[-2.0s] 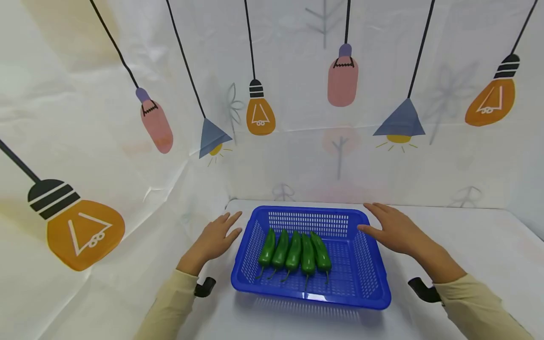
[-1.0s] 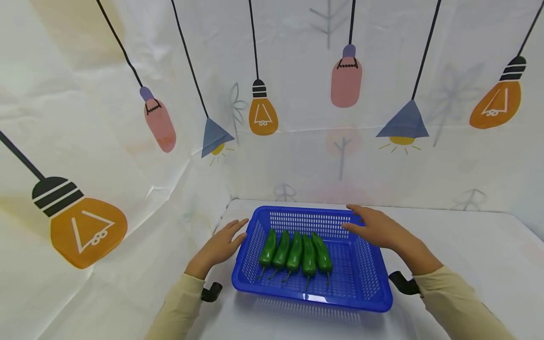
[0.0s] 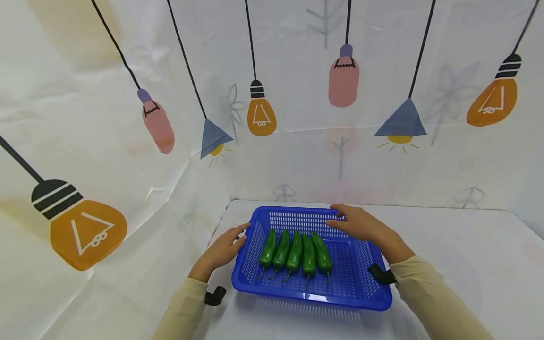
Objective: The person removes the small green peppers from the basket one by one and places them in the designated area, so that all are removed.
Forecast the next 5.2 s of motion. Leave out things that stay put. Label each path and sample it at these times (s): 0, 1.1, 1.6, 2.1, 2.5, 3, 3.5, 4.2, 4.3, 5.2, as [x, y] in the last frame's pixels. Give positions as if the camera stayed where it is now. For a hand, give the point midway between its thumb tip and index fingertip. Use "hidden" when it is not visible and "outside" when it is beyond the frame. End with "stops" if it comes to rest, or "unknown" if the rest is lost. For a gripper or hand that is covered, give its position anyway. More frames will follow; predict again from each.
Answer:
right hand: [330, 218] [321, 228] [317, 232] [318, 235] [319, 237] [320, 240] [319, 244] [319, 244] [320, 243] [320, 233]

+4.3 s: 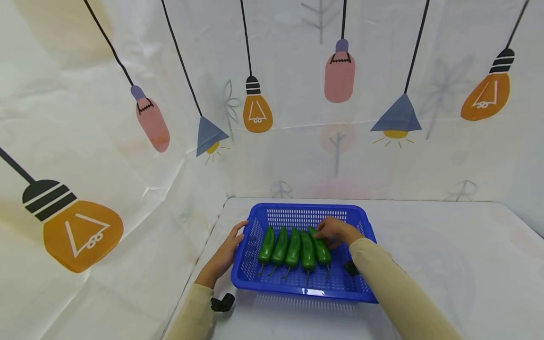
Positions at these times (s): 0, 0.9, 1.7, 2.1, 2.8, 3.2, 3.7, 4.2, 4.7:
small green pepper: [320, 248] [320, 240] [329, 230] [335, 226] [353, 223] [368, 224] [380, 228] [387, 234] [393, 242]
right hand: [317, 238] [318, 229] [326, 220] [334, 215] [352, 212] [368, 213] [381, 216] [389, 221] [396, 230]

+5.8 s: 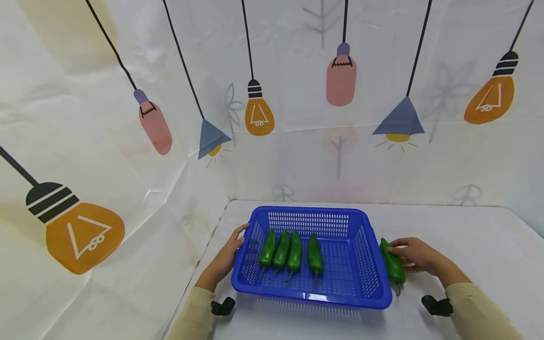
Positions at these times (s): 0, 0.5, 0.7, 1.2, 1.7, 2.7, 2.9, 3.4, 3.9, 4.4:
right hand: [394, 252] [393, 254] [394, 254] [398, 253] [402, 243] [392, 231] [388, 228] [379, 222] [371, 216] [362, 212]

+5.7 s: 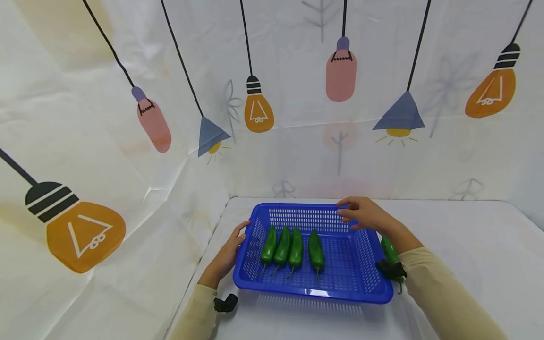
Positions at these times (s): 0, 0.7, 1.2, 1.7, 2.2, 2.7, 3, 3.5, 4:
right hand: [340, 212] [328, 221] [325, 227] [321, 232] [321, 236] [318, 240] [317, 242] [315, 244] [314, 246]

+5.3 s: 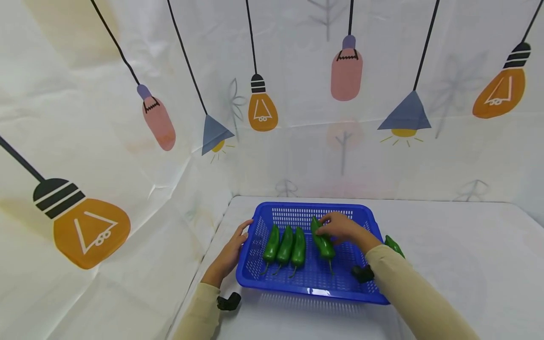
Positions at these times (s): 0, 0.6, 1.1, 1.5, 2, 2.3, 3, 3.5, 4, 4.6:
small green pepper: [323, 241] [329, 234] [338, 228] [345, 225] [357, 221] [366, 219] [384, 222] [398, 228] [404, 241] [411, 252]
right hand: [320, 231] [326, 224] [336, 217] [342, 212] [357, 208] [366, 206] [385, 209] [401, 216] [408, 230] [415, 241]

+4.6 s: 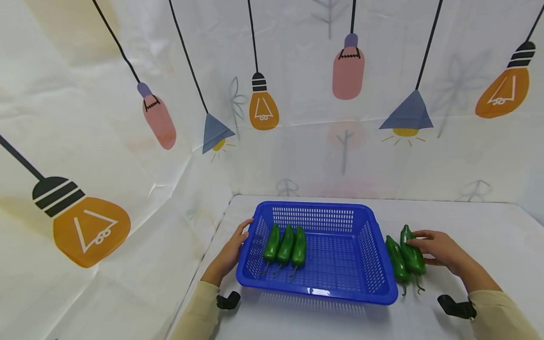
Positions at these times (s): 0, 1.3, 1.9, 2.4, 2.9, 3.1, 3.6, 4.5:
small green pepper: [412, 252] [415, 263] stops
right hand: [416, 242] [416, 252] [422, 243] [417, 231] [408, 223] [404, 219] [396, 211] [375, 197]

